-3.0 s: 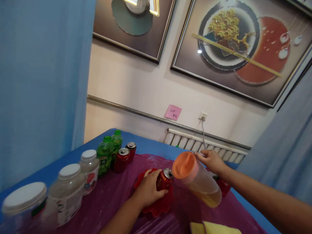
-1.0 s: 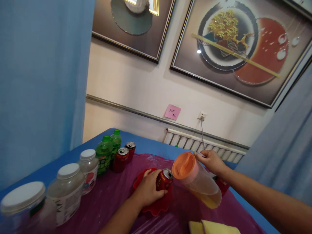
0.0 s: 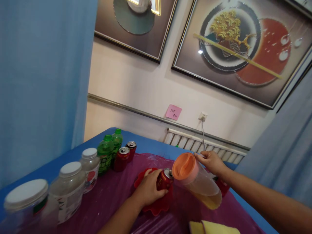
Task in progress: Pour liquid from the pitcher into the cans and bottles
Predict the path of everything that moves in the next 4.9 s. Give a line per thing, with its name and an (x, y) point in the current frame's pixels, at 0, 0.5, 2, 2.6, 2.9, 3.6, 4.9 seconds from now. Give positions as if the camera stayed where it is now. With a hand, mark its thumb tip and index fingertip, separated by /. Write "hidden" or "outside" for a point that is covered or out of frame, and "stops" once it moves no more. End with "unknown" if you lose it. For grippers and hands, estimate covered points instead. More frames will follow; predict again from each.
left hand: (165, 193)/(166, 172) (165, 194)/(166, 172) (166, 194)/(166, 173) (165, 194)/(166, 173) (166, 195)/(165, 173) (165, 195)/(165, 174) (166, 184)/(163, 166)

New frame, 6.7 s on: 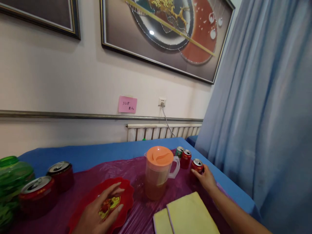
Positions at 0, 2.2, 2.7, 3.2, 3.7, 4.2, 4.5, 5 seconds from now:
red drink can: (39, 197) (39, 197) (38, 201) (39, 202) (80, 212) (130, 215) (129, 224) (106, 195)
left hand: (120, 203)/(119, 185) (50, 205)/(51, 189) (47, 201)/(42, 189) (51, 195)/(42, 190) (94, 201)/(79, 189) (133, 228)/(125, 188) outside/(130, 195) (107, 202)/(98, 183)

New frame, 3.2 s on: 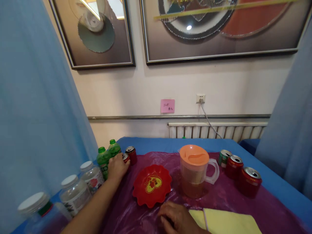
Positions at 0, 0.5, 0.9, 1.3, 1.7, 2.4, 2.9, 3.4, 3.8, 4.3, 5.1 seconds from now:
clear pitcher with orange lid: (194, 171) (194, 171) (194, 171) (194, 171) (194, 171) (190, 170) (183, 169) (179, 170) stops
red drink can: (125, 161) (138, 174) (164, 190) (162, 196) (151, 170) (151, 176) (152, 177) (151, 178) stops
left hand: (128, 159)/(125, 156) (144, 170)/(136, 160) (163, 198)/(160, 168) (159, 202)/(163, 175) (152, 174)/(147, 160) (151, 182)/(150, 167) (152, 186)/(150, 168) (151, 189)/(151, 169) stops
right hand: (164, 221)/(157, 221) (161, 218)/(160, 192) (157, 211)/(167, 182) (172, 221)/(168, 193) (215, 170)/(219, 166) (198, 149)/(205, 160) (180, 144)/(194, 149) (172, 146)/(185, 150) (169, 147)/(182, 150) stops

